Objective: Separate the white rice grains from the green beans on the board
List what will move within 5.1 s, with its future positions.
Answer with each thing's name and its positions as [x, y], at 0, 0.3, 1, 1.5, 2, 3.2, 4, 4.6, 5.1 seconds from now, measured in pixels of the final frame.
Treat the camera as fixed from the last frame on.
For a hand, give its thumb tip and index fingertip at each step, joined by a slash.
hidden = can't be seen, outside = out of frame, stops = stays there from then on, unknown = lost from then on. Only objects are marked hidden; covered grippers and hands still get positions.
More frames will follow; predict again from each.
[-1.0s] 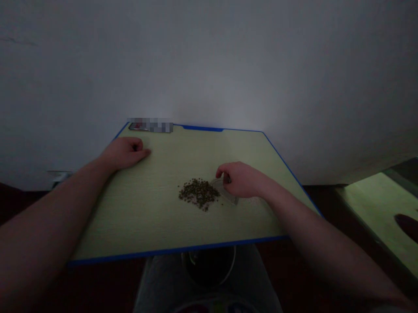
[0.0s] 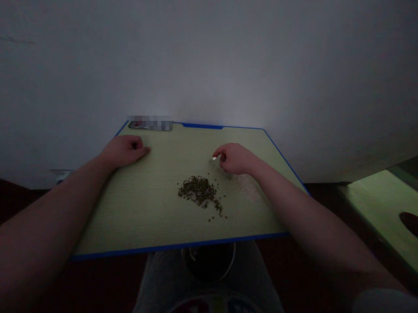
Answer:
clear plastic protractor: [220, 168] [221, 188] [234, 202] [215, 167] [232, 194] [214, 164] [234, 192] [236, 210] [230, 208]
right hand: [224, 164]/[213, 159] [225, 182]/[213, 176] [239, 200]/[225, 193] [219, 162]/[208, 158] [237, 190]/[224, 182] [218, 159]/[208, 155] [237, 188]/[224, 183] [244, 208]/[229, 209] [239, 207]/[224, 203]

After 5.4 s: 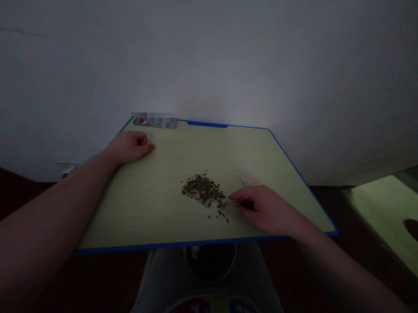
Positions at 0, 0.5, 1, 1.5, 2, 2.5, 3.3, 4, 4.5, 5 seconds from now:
clear plastic protractor: [233, 209] [217, 208] [218, 224] [220, 230] [183, 234] [216, 236] [239, 212] [237, 212] [240, 217] [238, 239]
right hand: [242, 209]/[227, 209] [227, 204]/[211, 203] [227, 219]/[214, 222] [231, 227]/[214, 222] [196, 230]/[176, 232] [229, 230]/[206, 230] [255, 219]/[239, 214] [250, 213]/[235, 212] [251, 216]/[240, 218] [252, 240]/[239, 241]

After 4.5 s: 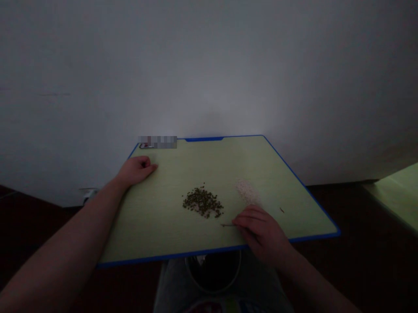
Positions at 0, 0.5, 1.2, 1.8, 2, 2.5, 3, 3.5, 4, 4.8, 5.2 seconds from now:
clear plastic protractor: [231, 225] [228, 246] [234, 223] [229, 208] [228, 208] [227, 210] [230, 221] [230, 227] [230, 239] [213, 225] [232, 215]
right hand: [241, 223]/[231, 226] [241, 246]/[228, 248] [250, 228]/[235, 224] [242, 211]/[231, 210] [240, 209]/[229, 209] [239, 211]/[228, 212] [243, 220]/[232, 222] [244, 225]/[233, 228] [244, 238]/[232, 241] [226, 236]/[215, 231] [242, 227]/[232, 223]

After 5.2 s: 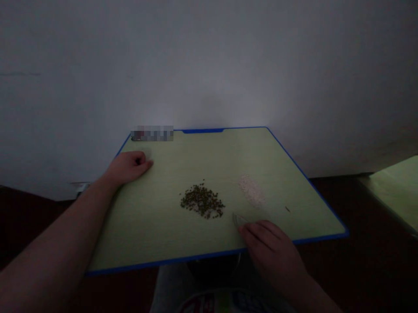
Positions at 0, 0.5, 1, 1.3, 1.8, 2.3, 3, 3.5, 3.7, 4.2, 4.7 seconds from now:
clear plastic protractor: [238, 222] [228, 222] [239, 215] [233, 215] [236, 208] [232, 221] [231, 219] [231, 218] [230, 216] [230, 214] [228, 212]
right hand: [251, 238]/[238, 231] [242, 233]/[226, 229] [252, 226]/[237, 221] [245, 227]/[230, 221] [247, 215]/[233, 210] [250, 229]/[231, 226] [245, 228]/[230, 224] [244, 227]/[231, 222] [243, 227]/[229, 223] [243, 225]/[228, 221] [239, 219]/[224, 216]

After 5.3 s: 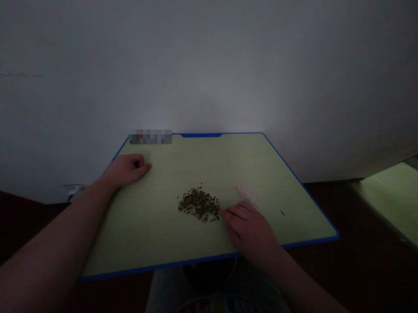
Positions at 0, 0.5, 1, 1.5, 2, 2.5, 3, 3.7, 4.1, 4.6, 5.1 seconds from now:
clear plastic protractor: [222, 210] [242, 198] [240, 207] [228, 218] [228, 221] [227, 217] [224, 222] [222, 220] [228, 217] stops
right hand: [230, 218]/[217, 214] [247, 202]/[237, 198] [251, 211]/[243, 205] [239, 220]/[229, 214] [237, 221]/[227, 214] [234, 219]/[225, 210] [233, 221]/[223, 213] [232, 221]/[222, 214] [236, 218]/[228, 211] stops

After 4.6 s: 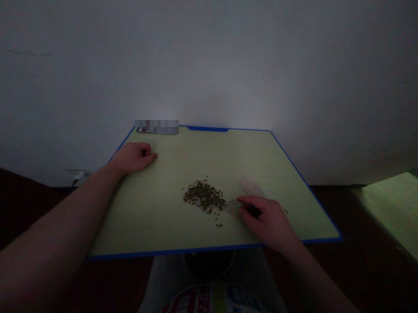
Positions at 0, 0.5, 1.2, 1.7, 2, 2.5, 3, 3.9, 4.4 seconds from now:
clear plastic protractor: [234, 208] [234, 210] [231, 219] [228, 213] [225, 216] [212, 219] [213, 234] [229, 228] [231, 217]
right hand: [242, 209]/[233, 203] [241, 211]/[232, 204] [241, 219]/[231, 213] [235, 212]/[226, 206] [234, 215]/[224, 209] [220, 216]/[208, 213] [222, 229]/[210, 224] [240, 239]/[226, 233] [246, 231]/[230, 223]

